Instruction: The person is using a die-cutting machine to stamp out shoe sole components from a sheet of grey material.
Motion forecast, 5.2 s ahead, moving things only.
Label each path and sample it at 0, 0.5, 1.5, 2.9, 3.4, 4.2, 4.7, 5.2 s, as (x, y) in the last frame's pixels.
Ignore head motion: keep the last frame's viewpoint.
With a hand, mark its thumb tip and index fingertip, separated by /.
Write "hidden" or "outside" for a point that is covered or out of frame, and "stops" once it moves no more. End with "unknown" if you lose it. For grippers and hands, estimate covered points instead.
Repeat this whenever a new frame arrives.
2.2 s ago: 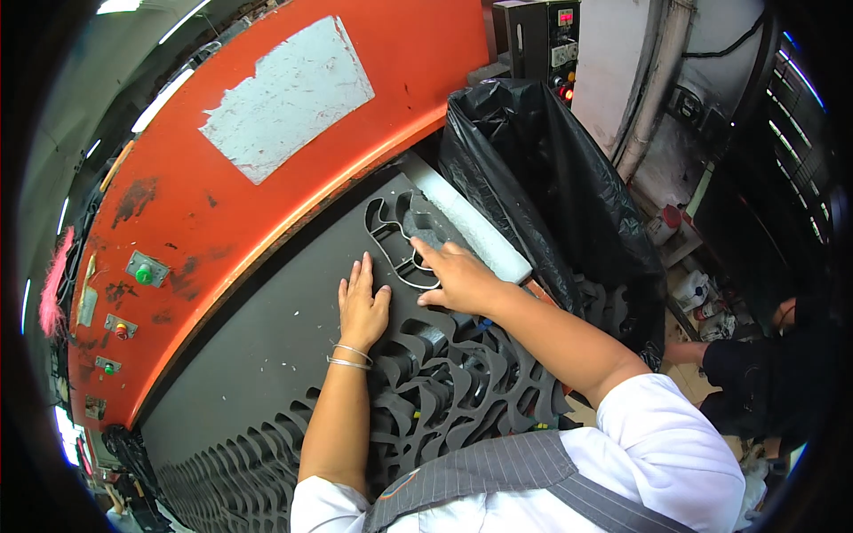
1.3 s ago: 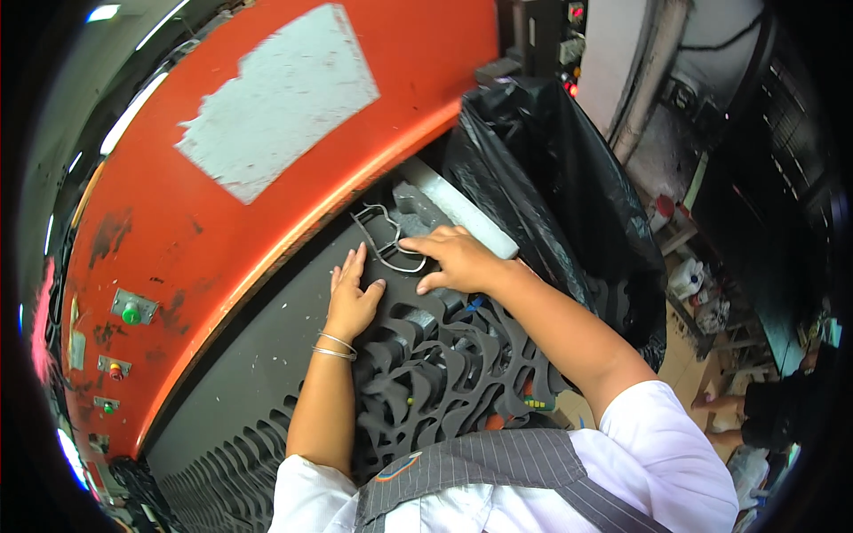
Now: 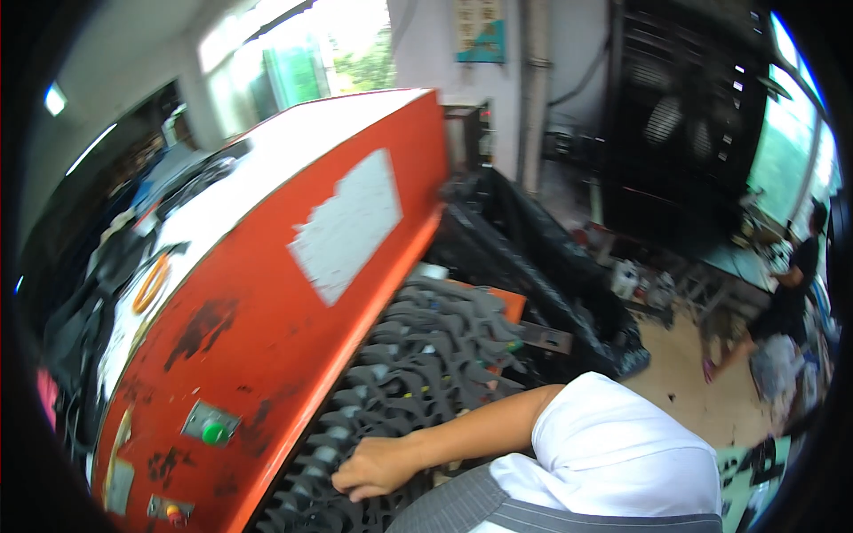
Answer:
curved metal cutting die: hidden hidden (410, 303) (644, 285) (589, 300) (634, 288) (651, 268) (570, 310)
large grey perforated sheet: (367, 426) (367, 426) (366, 475) (422, 439) stops
grey cut sole piece: hidden hidden hidden (428, 315) (431, 470) (649, 299) (609, 286) (587, 282)
sliding press tray: (393, 446) (393, 446) (404, 497) (444, 493) stops
left hand: outside (464, 469)/(453, 464) (469, 508)/(441, 517) (429, 337)/(421, 324) (428, 450)/(422, 441) (626, 295)/(622, 284) (585, 273)/(579, 268) (445, 331)/(425, 326)
right hand: (359, 501)/(352, 487) (437, 476)/(420, 457) (483, 473)/(474, 466) (665, 314)/(631, 312) (600, 344)/(574, 331) (621, 346)/(620, 329) (640, 303)/(641, 296) (583, 347)/(570, 317)

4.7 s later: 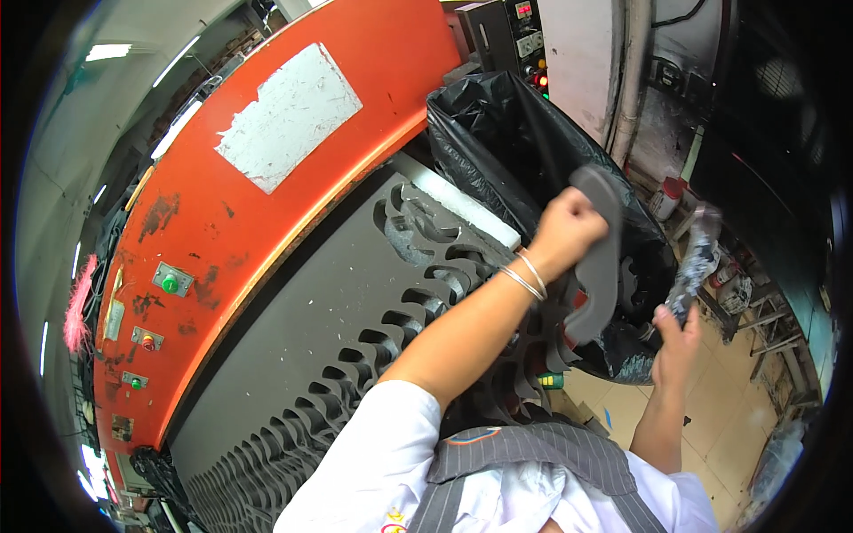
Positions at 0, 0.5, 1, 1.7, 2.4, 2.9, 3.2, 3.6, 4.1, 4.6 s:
curved metal cutting die: (693, 264) (496, 268) (374, 253) (363, 236) hidden hidden hidden hidden hidden (328, 217)
large grey perforated sheet: (340, 366) (340, 366) (340, 366) (316, 350) (285, 375) (285, 375) (285, 375) (285, 375) (258, 377) (345, 349)
grey cut sole piece: (600, 260) (565, 238) hidden hidden hidden hidden hidden hidden hidden hidden
sliding press tray: (367, 400) (367, 400) (367, 400) (337, 389) (308, 399) (308, 399) (308, 399) (284, 400) (283, 395) (330, 361)
left hand: (597, 226)/(592, 216) (393, 242)/(382, 231) (374, 301)/(353, 271) (366, 273)/(347, 242) (159, 396)/(147, 413) (251, 417)/(257, 421) (337, 401)/(328, 380) (346, 375)/(336, 366) (340, 374)/(329, 365) (339, 410)/(339, 404)
right hand: (662, 306)/(671, 297) (520, 328)/(522, 278) (411, 296)/(399, 256) (395, 272)/(386, 244) (218, 329)/(211, 298) (275, 386)/(282, 370) (358, 386)/(352, 361) (375, 369)/(356, 346) (375, 363)/(357, 338) (352, 302)/(349, 289)

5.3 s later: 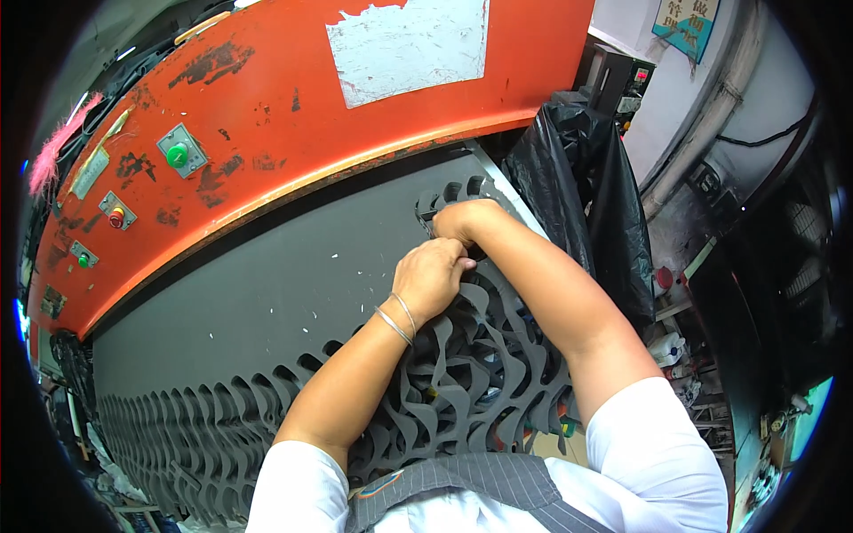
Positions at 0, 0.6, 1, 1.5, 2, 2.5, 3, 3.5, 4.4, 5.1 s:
curved metal cutting die: (433, 220) (406, 208) (409, 242) (399, 217) (343, 169) hidden hidden hidden (387, 211) (436, 206)
sliding press tray: (340, 386) (340, 386) (340, 386) (340, 386) (340, 386) (340, 386) (340, 386) (294, 304) (321, 388) (321, 388)
left hand: (468, 264)/(458, 257) (392, 237)/(383, 218) (397, 263)/(377, 234) (392, 248)/(374, 215) (144, 256)/(132, 250) (118, 292)/(119, 284) (296, 375)/(288, 342) (302, 352)/(283, 330) (371, 316)/(367, 312) (428, 271)/(405, 246)
right hand: (460, 258)/(456, 246) (434, 237)/(424, 231) (429, 314)/(429, 252) (415, 289)/(414, 249) (297, 229)/(301, 193) (195, 227)/(206, 215) (335, 362)/(336, 326) (334, 337)/(328, 313) (397, 254)/(391, 230) (436, 204)/(430, 209)

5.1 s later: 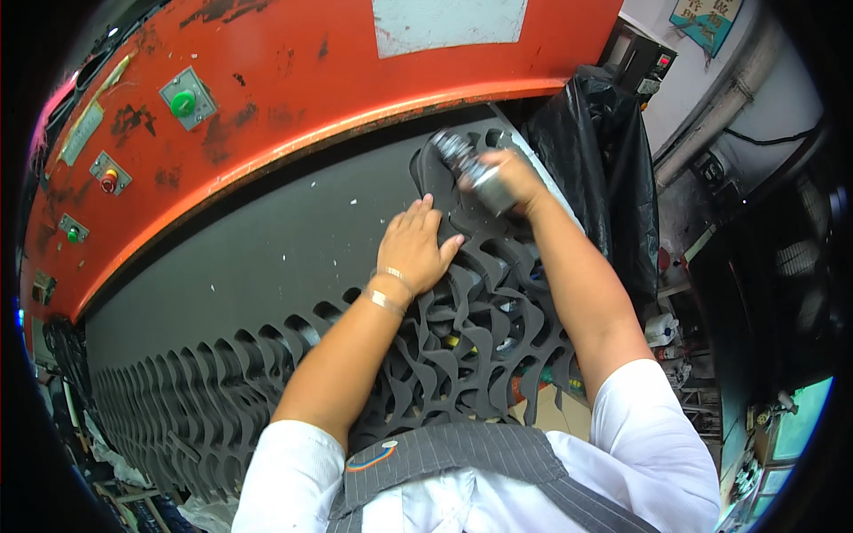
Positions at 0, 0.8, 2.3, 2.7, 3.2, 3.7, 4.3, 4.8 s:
curved metal cutting die: (469, 171) (402, 193) hidden hidden hidden hidden (428, 250) (435, 266)
large grey perforated sheet: (327, 320) (327, 320) (327, 320) (327, 320) (327, 320) (270, 288) (333, 421) (333, 421)
sliding press tray: (343, 360) (343, 360) (343, 360) (343, 360) (296, 345) (294, 347) (353, 455) (353, 455)
left hand: (461, 238)/(436, 210) (395, 218)/(374, 184) unknown
right hand: (472, 168)/(465, 173) (419, 272)/(421, 218) (155, 265)/(165, 249) (349, 427)/(356, 400) (384, 401)/(373, 369) (383, 388)/(374, 353) (444, 305)/(434, 271) (445, 289)/(444, 278)

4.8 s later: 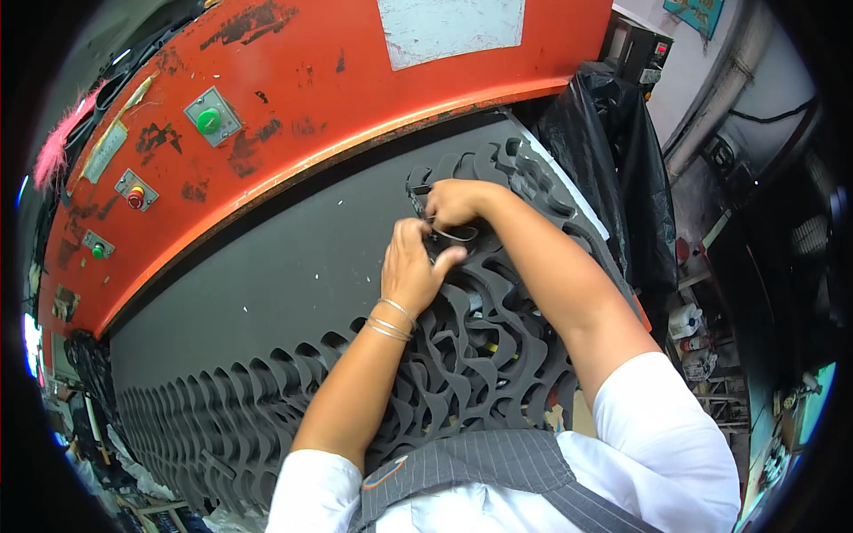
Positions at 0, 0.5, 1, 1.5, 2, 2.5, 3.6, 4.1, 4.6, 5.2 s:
curved metal cutting die: (429, 211) (388, 217) (393, 218) (389, 194) hidden hidden hidden (377, 186) (392, 202) (354, 215)
large grey perforated sheet: (333, 340) (333, 340) (333, 340) (316, 276) (194, 210) (194, 210) (262, 279) (267, 327) stops
sliding press tray: (349, 380) (349, 380) (349, 380) (326, 316) (212, 250) (212, 250) (285, 321) (292, 366) stops
left hand: (447, 247)/(428, 236) (363, 231)/(351, 211) (390, 249)/(369, 216) (385, 214)/(368, 185) (90, 257)/(76, 273) (209, 297)/(209, 299) (316, 338)/(296, 321) (330, 340)/(321, 341) (421, 257)/(415, 252) (343, 229)/(331, 207)
right hand: (437, 228)/(439, 223) (400, 243)/(406, 237) (416, 285)/(415, 251) (406, 247)/(404, 210) (220, 165)/(229, 139) (271, 306)/(282, 294) (364, 324)/(361, 280) (388, 349)/(394, 341) (414, 240)/(416, 230) (367, 244)/(370, 232)

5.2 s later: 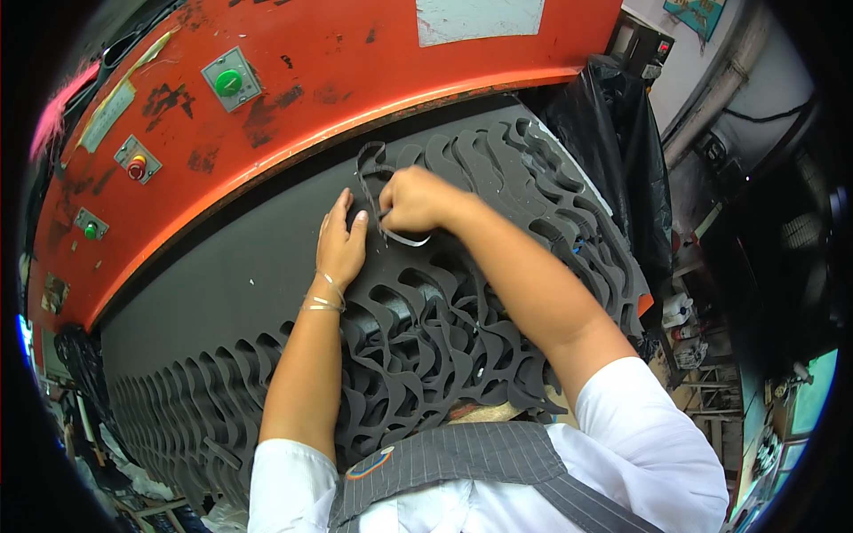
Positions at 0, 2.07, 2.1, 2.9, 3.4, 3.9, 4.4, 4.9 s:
curved metal cutting die: (381, 193) hidden hidden hidden hidden (422, 300) (532, 304) (411, 379)
large grey perforated sheet: (340, 313) (340, 313) (340, 313) (340, 313) (347, 425) (375, 444) stops
sliding press tray: (355, 356) (355, 356) (355, 356) (347, 426) (373, 437) (400, 476) stops
left hand: (363, 209)/(349, 187) (317, 470)/(307, 471) (365, 481)/(353, 482) (363, 445)/(340, 436) (391, 477)/(367, 465) (463, 359)/(449, 352) (464, 362)/(442, 332) (383, 358)/(362, 322)
right hand: (391, 224)/(392, 213) (375, 447)/(376, 426) (387, 451)/(388, 428) (441, 407)/(435, 376) (465, 433)/(456, 413) (454, 333)/(434, 309) (498, 298)/(485, 290) (421, 402)/(413, 344)

